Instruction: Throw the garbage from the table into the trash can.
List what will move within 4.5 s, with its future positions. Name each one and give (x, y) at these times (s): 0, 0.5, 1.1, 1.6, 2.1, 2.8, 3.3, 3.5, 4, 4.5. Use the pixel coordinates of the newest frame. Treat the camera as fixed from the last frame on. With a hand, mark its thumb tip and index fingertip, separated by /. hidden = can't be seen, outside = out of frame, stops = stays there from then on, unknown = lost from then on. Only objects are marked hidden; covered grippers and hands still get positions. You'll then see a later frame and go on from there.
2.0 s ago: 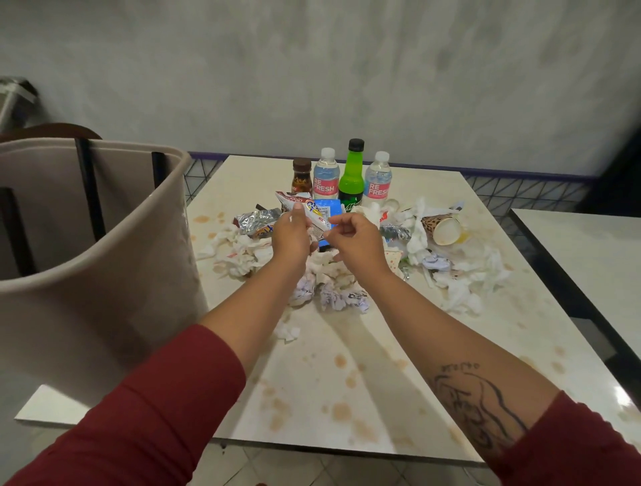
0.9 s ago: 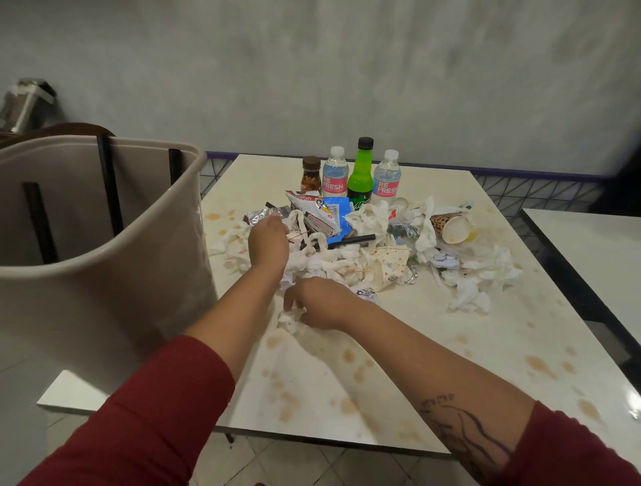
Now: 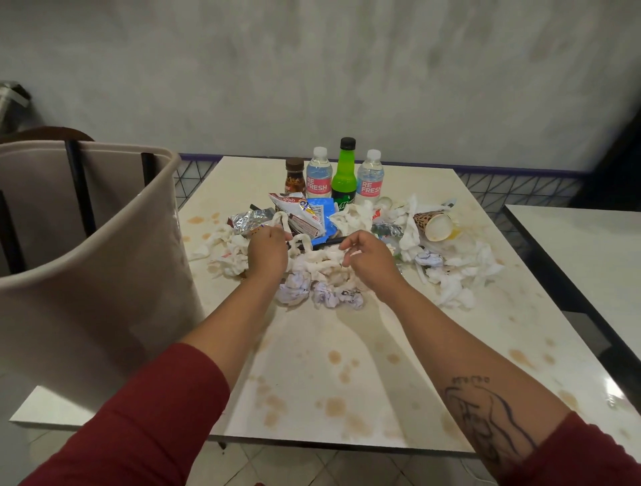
crumpled paper ball with writing: (351, 298) (350, 297) (349, 230) (201, 78) hidden hidden hidden hidden hidden hidden
left hand: (275, 227)/(291, 239) (298, 238)/(313, 248) (306, 211)/(324, 231) (194, 79)/(231, 79) outside/(16, 152) (168, 83)/(186, 82) (315, 205)/(322, 204) (309, 252)/(313, 251) (307, 283)/(291, 267) (315, 282)/(295, 275)
right hand: (355, 264)/(343, 251) (349, 300)/(346, 291) (339, 235)/(340, 223) (196, 88)/(198, 80) outside (165, 119)/(161, 110) (314, 233)/(316, 224) (325, 263)/(326, 254) (327, 286)/(326, 274) (316, 286)/(324, 281)

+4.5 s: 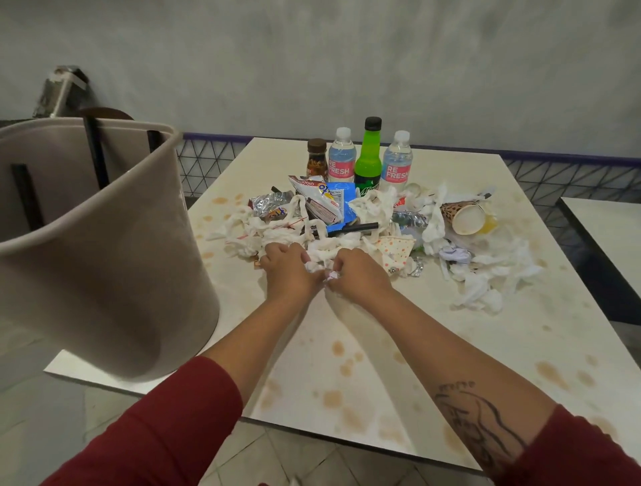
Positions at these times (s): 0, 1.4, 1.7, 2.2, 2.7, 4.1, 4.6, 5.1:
large crumpled paper ball: hidden (307, 268) (291, 268) (290, 269) (290, 269) (21, 162) hidden hidden
white tissue wad: (324, 253) (328, 261) (357, 255) (330, 275) (356, 267) (63, 142) hidden hidden
left hand: (327, 270)/(307, 261) (318, 277)/(312, 249) (299, 274)/(306, 270) (303, 254)/(295, 283) (302, 253)/(300, 279) (35, 112)/(24, 140) (43, 109)/(72, 123) (216, 71)/(229, 68)
right hand: (327, 274)/(336, 269) (322, 245)/(339, 256) (353, 249)/(360, 242) (323, 281)/(334, 263) (355, 252)/(356, 253) outside/(11, 115) (57, 100)/(39, 110) (221, 86)/(228, 109)

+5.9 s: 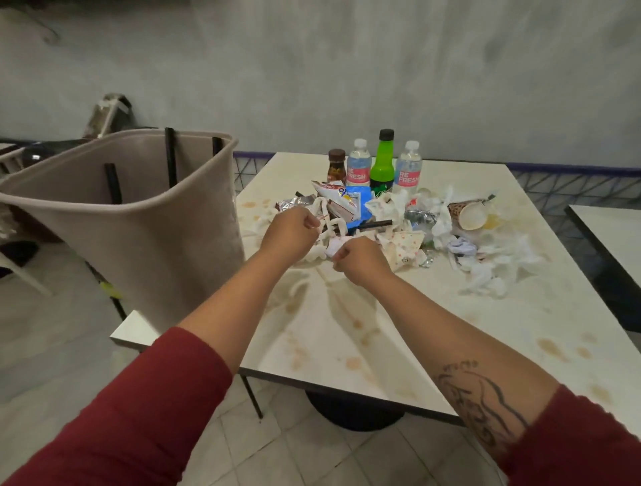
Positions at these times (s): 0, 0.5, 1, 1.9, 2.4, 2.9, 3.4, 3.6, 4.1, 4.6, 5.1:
thick black straw: (372, 225) (372, 225) (372, 225) (360, 227) (391, 184) (409, 151) outside (123, 35) (174, 137) (188, 126) (206, 142)
thin red straw: hidden hidden hidden (345, 164) (342, 175) (347, 112) outside outside hidden hidden hidden
left hand: (311, 227)/(319, 225) (302, 217)/(312, 210) (323, 223)/(328, 220) (345, 161)/(347, 173) (348, 164)/(352, 179) (346, 115)/(364, 130) outside (94, 1)/(117, 22) (131, 146)/(149, 150) (115, 148)/(147, 142) (112, 150)/(143, 141)
right hand: (336, 265)/(332, 265) (330, 272)/(339, 262) (342, 267)/(339, 260) (371, 224)/(371, 219) (416, 148)/(413, 156) (444, 73)/(432, 95) outside outside (158, 114)/(143, 117) (183, 96)/(163, 84) (169, 109)/(172, 121)

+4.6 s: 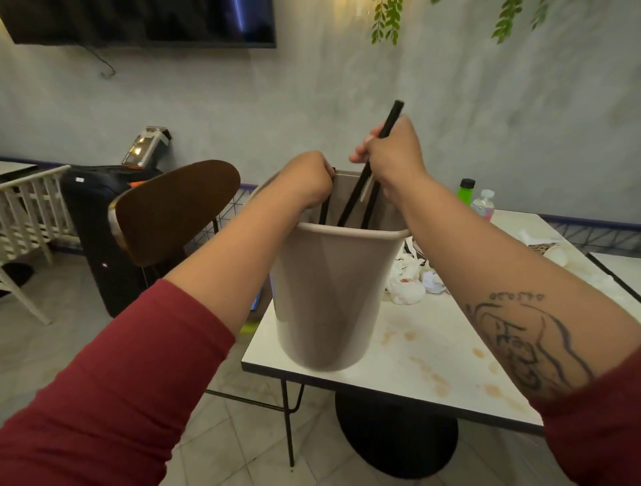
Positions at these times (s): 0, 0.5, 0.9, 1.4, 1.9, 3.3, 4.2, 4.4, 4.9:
thick black straw: (370, 166) (376, 180) (379, 175) (356, 200) (368, 221) (402, 207) stops
bunch of long white tissue strips: (406, 281) (406, 281) (406, 281) (406, 281) (406, 281) (406, 281) (406, 275) (406, 276) (423, 265)
left hand: (318, 180)/(333, 177) (317, 182)/(330, 176) (313, 183)/(323, 177) (316, 183)/(326, 180) (327, 181)/(339, 178) (438, 263)/(433, 256) (421, 287)/(420, 276) (419, 267)/(425, 263) (429, 260)/(426, 268)
right hand: (375, 143)/(375, 133) (359, 152)/(359, 162) (362, 141)/(372, 144) (378, 157)/(369, 155) (373, 209)/(377, 222) (469, 250)/(463, 254) (449, 274)/(422, 245) (449, 274)/(425, 259) (470, 243)/(460, 244)

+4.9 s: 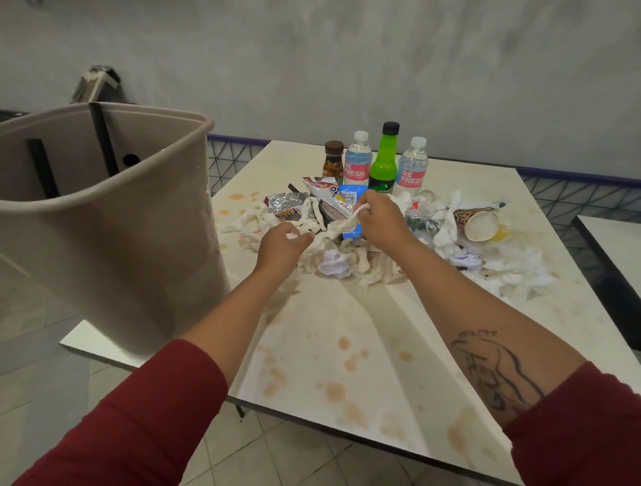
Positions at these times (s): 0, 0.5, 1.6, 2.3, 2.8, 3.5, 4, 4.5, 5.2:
bunch of long white tissue strips: (327, 233) (354, 217) (335, 200) (352, 201) (362, 208) (328, 140) (154, 131) hidden hidden
left hand: (311, 229)/(299, 239) (353, 236)/(335, 212) (302, 157)/(302, 152) (323, 174)/(322, 179) (354, 196)/(361, 215) (279, 71)/(288, 92) (52, 75)/(81, 95) (66, 88)/(92, 99) (353, 138)/(356, 146)
right hand: (366, 208)/(356, 209) (388, 186)/(380, 183) (389, 238)/(380, 228) (369, 177)/(360, 187) (359, 180)/(363, 169) (331, 64)/(326, 65) (70, 37)/(64, 80) (108, 121)/(82, 124) (360, 161)/(356, 153)

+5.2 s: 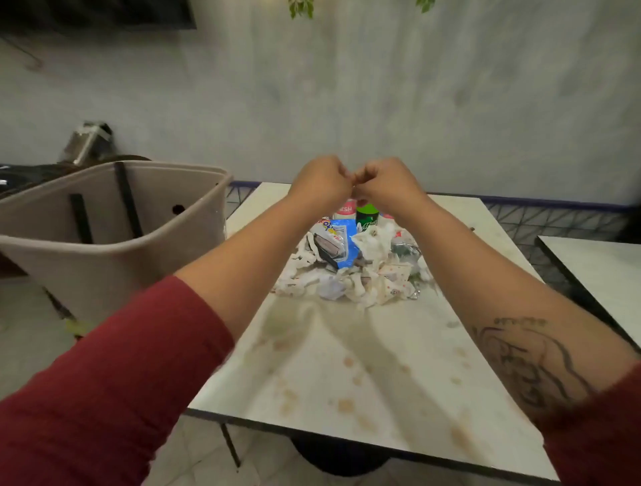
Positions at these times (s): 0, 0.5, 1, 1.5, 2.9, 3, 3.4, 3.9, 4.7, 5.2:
dotted paper wrapper with tissues: (390, 282) (386, 283) (378, 284) (374, 283) (164, 132) (140, 151) (168, 224) (229, 197) (139, 227) hidden
pale lavender crumpled paper: (332, 287) (336, 287) (341, 287) (345, 287) (127, 118) (105, 134) hidden hidden hidden hidden
left hand: (346, 182)/(348, 187) (345, 282)/(335, 264) (340, 296)/(333, 280) (349, 301)/(342, 283) (132, 130)/(123, 116) (107, 149)/(105, 136) (127, 210)/(121, 203) (155, 217)/(154, 210) (94, 188)/(128, 188) (97, 187)/(124, 191)
right hand: (352, 199)/(349, 193) (390, 272)/(393, 250) (391, 275)/(397, 262) (390, 276)/(396, 261) (200, 130)/(189, 118) (172, 145)/(160, 137) (137, 158)/(140, 165) (248, 183)/(238, 220) (126, 242)/(135, 231) (136, 267)/(157, 266)

